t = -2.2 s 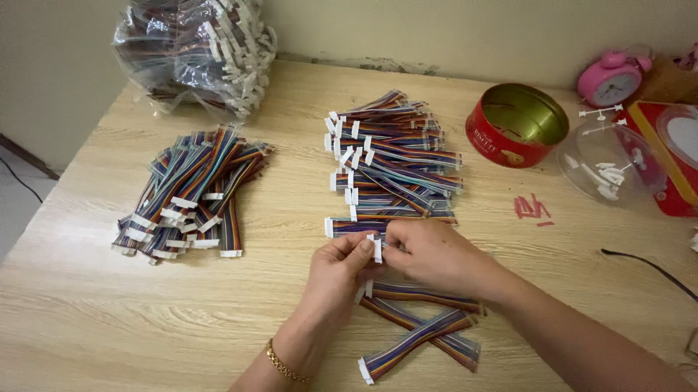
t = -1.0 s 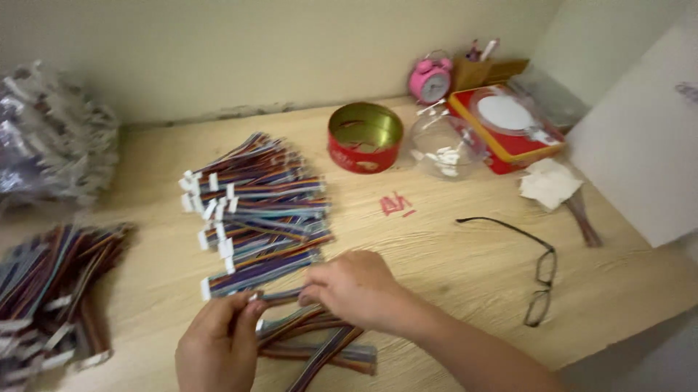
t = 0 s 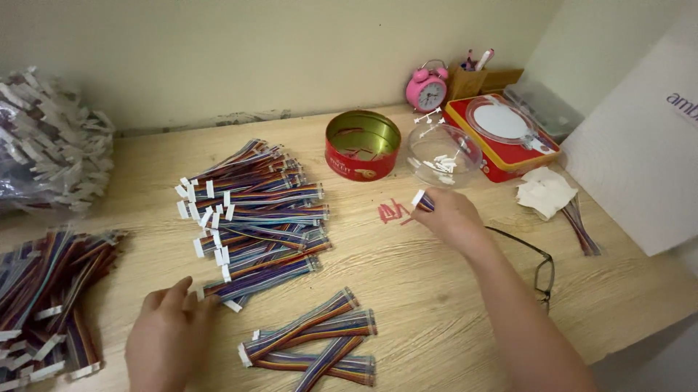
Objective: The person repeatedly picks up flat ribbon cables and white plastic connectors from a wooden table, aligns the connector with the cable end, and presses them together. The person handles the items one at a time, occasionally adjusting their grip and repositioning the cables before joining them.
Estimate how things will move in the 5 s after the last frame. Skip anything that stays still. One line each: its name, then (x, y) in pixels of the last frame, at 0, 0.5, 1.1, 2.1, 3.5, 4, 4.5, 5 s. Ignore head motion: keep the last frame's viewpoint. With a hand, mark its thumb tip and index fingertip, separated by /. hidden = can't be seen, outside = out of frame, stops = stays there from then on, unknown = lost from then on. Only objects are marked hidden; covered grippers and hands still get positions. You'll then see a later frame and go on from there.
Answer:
rainbow ribbon cable with thick white connector: (428, 204) (418, 212) (380, 222) (292, 287) (281, 330) (269, 309) (273, 317) (269, 316)
rainbow ribbon cable with white connector: (262, 280) (262, 280) (264, 283) (264, 287) (299, 259) (301, 269) (309, 266) (303, 268)
left hand: (208, 300)/(183, 283) (222, 302)/(201, 283) (205, 306)/(201, 296) (232, 302)/(240, 289) (231, 295)/(232, 282) (235, 306)/(231, 286) (240, 309)/(242, 290) (237, 305)/(240, 293)
right hand: (412, 214)/(427, 209) (413, 219)/(418, 217) (357, 234)/(351, 222) (261, 305)/(258, 301) (267, 338)/(242, 289) (248, 328)/(228, 293) (270, 334)/(237, 292) (255, 334)/(234, 296)

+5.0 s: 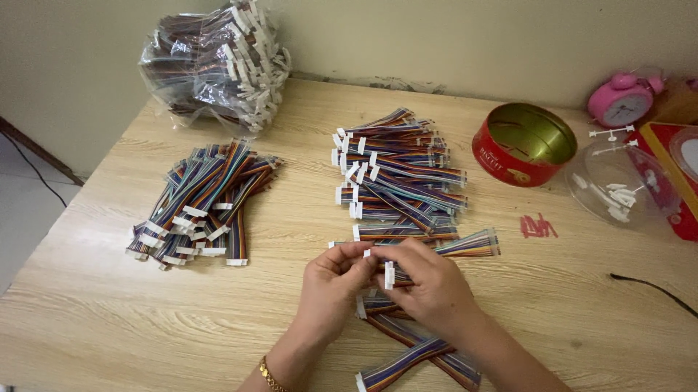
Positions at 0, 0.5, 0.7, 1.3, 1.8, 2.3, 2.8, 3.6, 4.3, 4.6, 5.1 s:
rainbow ribbon cable with thick white connector: (402, 279) (409, 273) (407, 272) (394, 286) (397, 277) (403, 270) (405, 273) (394, 261) (387, 243) (385, 240) (407, 220)
rainbow ribbon cable with white connector: (438, 248) (439, 243) (439, 245) (430, 254) (428, 249) (437, 248) (437, 246) (429, 241) (421, 251) (412, 258) (407, 256)
right hand: (384, 290)/(378, 249) (381, 281)/(375, 245) (378, 282)/(375, 246) (387, 296)/(372, 256) (390, 288)/(374, 250) (382, 283)/(377, 247) (383, 283)/(376, 249) (386, 267)/(408, 269) (387, 260)/(389, 246) (378, 257)/(387, 251) (385, 231)/(396, 234)

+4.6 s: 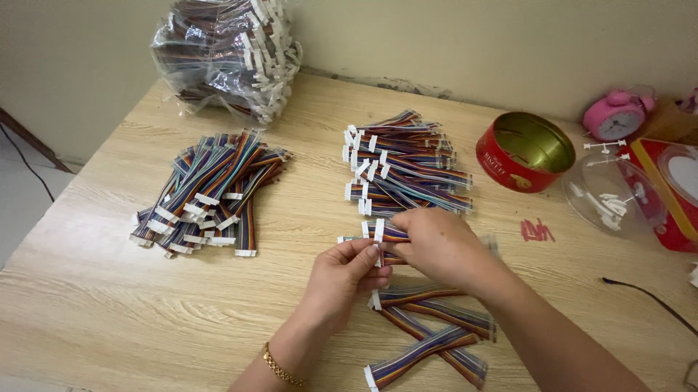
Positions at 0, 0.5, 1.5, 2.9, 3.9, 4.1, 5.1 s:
rainbow ribbon cable with thick white connector: (396, 233) (419, 214) (401, 273) (409, 276) (407, 283) (408, 287) (402, 276)
rainbow ribbon cable with white connector: (420, 252) (414, 250) (436, 251) (451, 248) (446, 256) (447, 258) (440, 251)
left hand: (373, 248)/(381, 248) (370, 246)/(376, 243) (376, 253)/(375, 244) (382, 257)/(383, 242) (382, 261)/(375, 239) (381, 262)/(374, 238) (378, 254)/(373, 237)
right hand: (388, 248)/(396, 243) (398, 223)/(407, 228) (395, 282)/(388, 247) (397, 290)/(388, 246) (396, 297)/(385, 245) (397, 297)/(389, 250) (391, 284)/(389, 246)

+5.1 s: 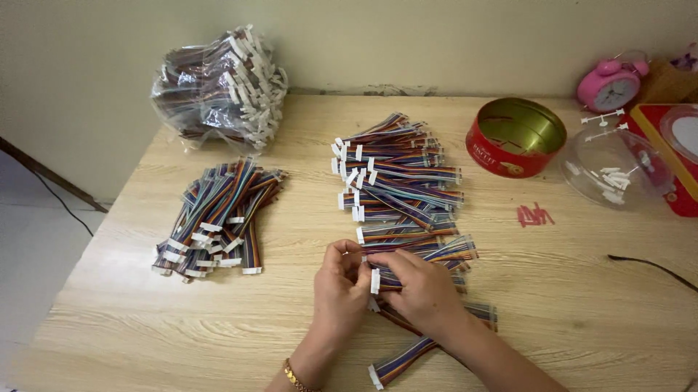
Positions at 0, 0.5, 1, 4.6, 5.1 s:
rainbow ribbon cable with thick white connector: (389, 283) (399, 274) (404, 268) hidden hidden
rainbow ribbon cable with white connector: (424, 254) (440, 253) (428, 247) (391, 256) (391, 256)
right hand: (381, 291)/(373, 256) (390, 288)/(384, 252) (399, 273)/(410, 275) (310, 251)/(308, 248) (368, 245)/(364, 238)

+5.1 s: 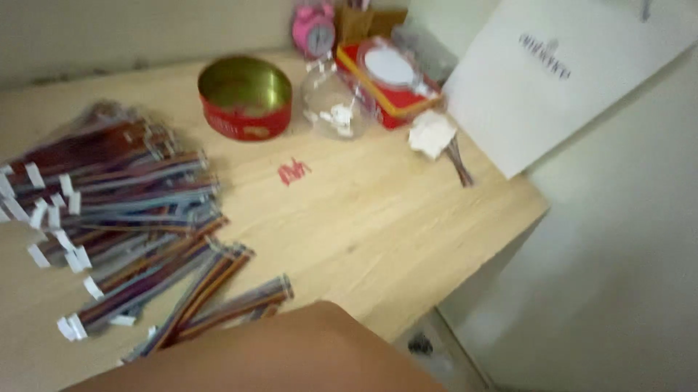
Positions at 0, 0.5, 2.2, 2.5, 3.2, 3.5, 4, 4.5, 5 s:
rainbow ribbon cable with thick white connector: hidden (233, 318) hidden hidden (314, 274) (356, 236) (292, 248) (371, 168) (354, 162)
rainbow ribbon cable with white connector: (142, 292) (142, 292) (142, 292) (142, 292) (142, 292) (142, 292) (142, 292) (203, 262) (247, 301)
small bunch of rainbow ribbon cables: (245, 306) (245, 306) (245, 306) (245, 306) (276, 311) (25, 239) outside stops
right hand: (119, 280)/(116, 271) (205, 366)/(184, 352) unknown

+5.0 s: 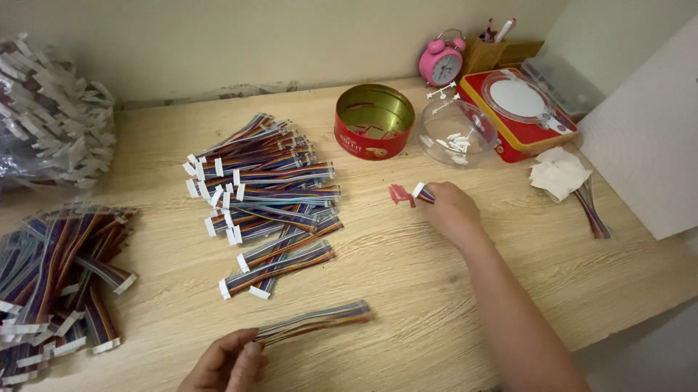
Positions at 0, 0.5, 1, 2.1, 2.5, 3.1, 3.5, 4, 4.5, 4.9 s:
rainbow ribbon cable with thick white connector: (426, 195) (428, 197) (435, 194) (304, 347) (314, 350) (308, 342) (314, 336) stops
rainbow ribbon cable with white connector: (311, 322) (325, 324) (325, 324) (321, 326) (338, 319) (320, 324) (326, 317) (325, 321) (325, 320) (327, 316)
thin red plastic strip: hidden hidden (410, 204) hidden hidden hidden (280, 341) stops
left hand: (252, 345)/(249, 335) (270, 352)/(259, 327) (271, 355)/(268, 336) (285, 339)/(275, 317) (269, 330)/(259, 311) (272, 337)/(255, 312) (269, 337)/(260, 312) (270, 338)/(273, 321) (274, 337)/(274, 323) (272, 340)/(270, 319)
right hand: (425, 202)/(427, 198) (414, 205)/(427, 206) (419, 204)/(420, 197) (310, 354)/(289, 319) (302, 359)/(283, 316) (285, 363)/(268, 328) (288, 360)/(278, 325) (294, 360)/(277, 324) (290, 363)/(279, 328) (295, 360)/(286, 326)

